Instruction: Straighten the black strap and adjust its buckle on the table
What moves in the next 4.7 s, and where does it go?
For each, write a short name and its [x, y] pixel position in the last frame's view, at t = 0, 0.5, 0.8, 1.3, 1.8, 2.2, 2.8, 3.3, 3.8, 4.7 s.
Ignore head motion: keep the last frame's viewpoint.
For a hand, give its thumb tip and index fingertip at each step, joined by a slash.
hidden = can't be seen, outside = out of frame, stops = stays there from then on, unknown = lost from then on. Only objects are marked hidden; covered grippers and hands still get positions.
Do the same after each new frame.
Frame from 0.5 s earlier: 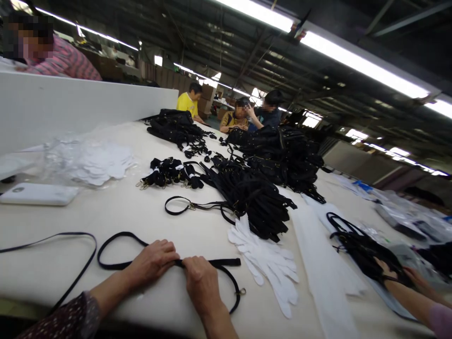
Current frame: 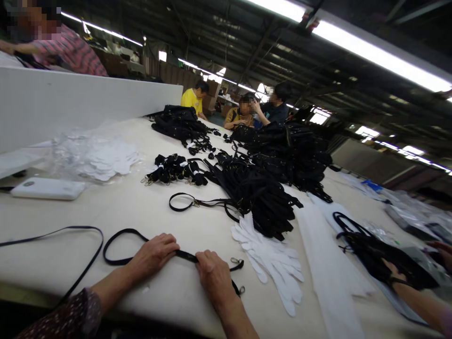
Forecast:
black strap with metal clasps: [185, 255] [184, 254] [184, 254] [167, 246] [166, 246] [167, 248] [164, 247] [153, 248] [152, 247] [157, 247]
left hand: [176, 250]/[180, 250] [176, 249]/[181, 250] [176, 248]/[182, 248] [152, 239]/[158, 241] [163, 266]/[160, 246] [148, 257]/[161, 243] [156, 255]/[166, 242] [136, 242]/[146, 235] [136, 249]/[147, 243] [147, 246]/[154, 245]
right hand: [202, 262]/[198, 261] [203, 266]/[190, 263] [194, 273]/[191, 273] [181, 253]/[185, 252] [177, 247]/[183, 247] [180, 252]/[183, 255] [171, 253]/[171, 253] [169, 249]/[170, 251] [166, 251]/[166, 251] [162, 248]/[162, 244]

